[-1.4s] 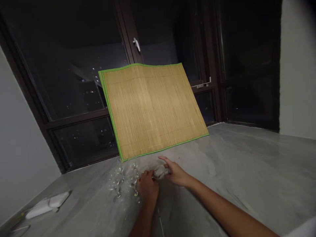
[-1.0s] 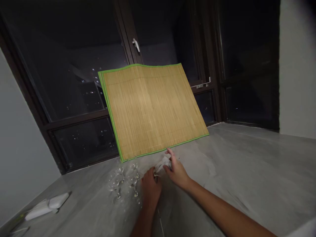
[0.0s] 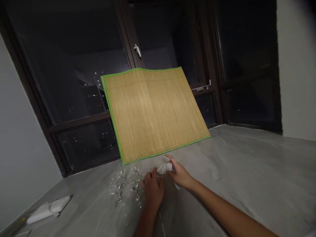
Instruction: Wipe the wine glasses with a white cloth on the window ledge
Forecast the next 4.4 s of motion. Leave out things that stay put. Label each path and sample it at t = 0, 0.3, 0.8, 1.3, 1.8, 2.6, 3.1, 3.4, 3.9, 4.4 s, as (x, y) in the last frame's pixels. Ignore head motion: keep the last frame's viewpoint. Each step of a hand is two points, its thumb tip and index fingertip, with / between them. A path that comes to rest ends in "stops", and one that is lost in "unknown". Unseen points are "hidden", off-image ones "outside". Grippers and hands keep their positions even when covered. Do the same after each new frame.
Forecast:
white cloth: (166, 169) (169, 166) (170, 163) (165, 171) (166, 174) (176, 162) (173, 167) (171, 167) (164, 173) (169, 164)
clear wine glass: (160, 172) (162, 170) (162, 169) (161, 169) (162, 169) (172, 160) (171, 157) stops
clear wine glass: (136, 190) (136, 190) (136, 190) (136, 190) (136, 190) (136, 190) (135, 181) (145, 175) (156, 170) (163, 170)
left hand: (160, 177)/(156, 168) (164, 177)/(159, 170) (160, 175)/(158, 170) (154, 170)/(159, 167) (156, 169)/(164, 166) (135, 175)/(124, 171) (139, 173)/(134, 177) (150, 172)/(144, 171) (155, 173)/(148, 166) (159, 176)/(156, 167)
right hand: (168, 172)/(165, 156) (168, 164)/(170, 153) (171, 165)/(170, 154) (164, 174)/(165, 158) (163, 178)/(164, 164) (179, 163)/(181, 154) (177, 169)/(177, 160) (176, 169)/(174, 162) (165, 178)/(162, 166) (172, 170)/(168, 156)

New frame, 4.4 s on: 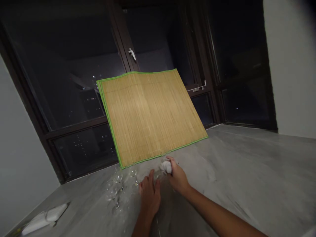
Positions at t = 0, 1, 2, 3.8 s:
white cloth: (166, 167) (162, 174) (164, 174) (164, 166)
right hand: (169, 172)/(165, 158) (164, 175)/(160, 163) (165, 173)/(163, 165) (166, 166)/(168, 156)

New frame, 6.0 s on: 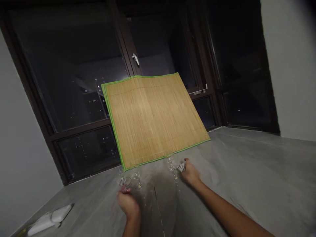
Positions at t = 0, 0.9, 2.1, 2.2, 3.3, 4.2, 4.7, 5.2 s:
white cloth: (182, 167) (161, 181) (165, 177) (165, 176) (165, 183) (188, 155) (192, 161) (191, 161)
clear wine glass: (124, 186) (156, 179) (160, 179) (161, 179) (162, 181) (167, 180) (174, 184) (179, 179)
left hand: (122, 189)/(126, 187) (153, 180)/(151, 173) (159, 181)/(159, 175) (159, 181)/(160, 175) (160, 183)/(162, 177) (174, 186)/(167, 175) (177, 194)/(176, 198) (184, 201)/(181, 187)
right hand: (185, 173)/(185, 161) (166, 188)/(158, 171) (167, 176)/(165, 164) (169, 177)/(167, 163) (163, 191)/(159, 171) (194, 154)/(199, 148) (187, 166)/(187, 157) (192, 164)/(192, 156)

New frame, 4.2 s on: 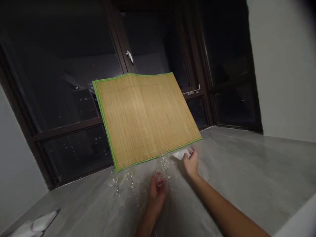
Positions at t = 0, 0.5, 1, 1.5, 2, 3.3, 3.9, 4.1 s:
white cloth: (181, 154) (185, 160) (184, 160) (188, 153) (193, 149) (193, 145) (145, 179) (141, 182)
clear wine glass: (160, 179) (168, 184) (172, 178) (172, 176) (173, 176) stops
clear wine glass: (115, 183) (115, 183) (115, 183) (115, 183) (115, 183) hidden (113, 187) (124, 184)
left hand: (167, 185)/(161, 174) (170, 193)/(169, 197) (176, 200)/(174, 186) (178, 195)/(177, 183) (180, 196)/(178, 184) unknown
right hand: (187, 153)/(192, 147) (180, 165)/(180, 156) (185, 163)/(185, 155) (190, 154)/(192, 148) (193, 150)/(196, 144) (187, 147)/(199, 140) (148, 181)/(145, 169) (145, 183)/(141, 172)

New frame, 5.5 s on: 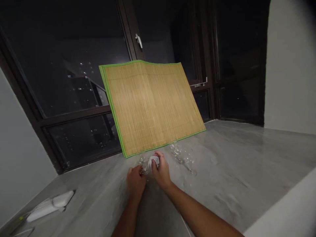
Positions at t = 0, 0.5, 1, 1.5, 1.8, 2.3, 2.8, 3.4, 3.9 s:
white cloth: (154, 162) (156, 160) (147, 169) (146, 169) (150, 165) (155, 162) (150, 179) (154, 173) (158, 167)
clear wine glass: (146, 168) (148, 169) (144, 170) (143, 170) (146, 168) (144, 166) (148, 166) (157, 160) (163, 156)
left hand: (142, 173)/(144, 171) (142, 174)/(145, 172) (143, 173)/(144, 171) (141, 174)/(143, 170) (141, 172)/(144, 172) (141, 168)/(142, 168) (146, 170)/(147, 166) (145, 174)/(148, 168) (148, 175)/(149, 170)
right hand: (154, 160)/(155, 152) (157, 160)/(158, 151) (149, 171)/(146, 157) (147, 172)/(145, 159) (149, 164)/(151, 156) (158, 160)/(159, 153) (150, 170)/(152, 156) (156, 163)/(162, 153) (163, 162)/(167, 154)

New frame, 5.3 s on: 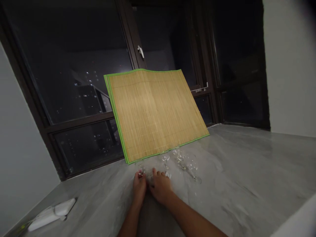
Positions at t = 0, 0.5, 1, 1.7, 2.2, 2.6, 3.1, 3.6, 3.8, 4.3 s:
white cloth: (165, 175) (156, 171) (151, 172) (152, 173) (154, 170) (153, 176) (152, 173) (148, 176) (148, 172) (151, 172)
clear wine glass: hidden (144, 169) (145, 174) (145, 175) (146, 175) (147, 176) (146, 176) stops
right hand: (153, 184)/(153, 169) (158, 176)/(156, 160) (155, 174)/(152, 160) (150, 176)/(153, 161) (156, 173)/(156, 159) (155, 171)/(154, 161) (156, 172)/(153, 161) (151, 179)/(147, 165) (155, 174)/(153, 159) (154, 174)/(151, 164)

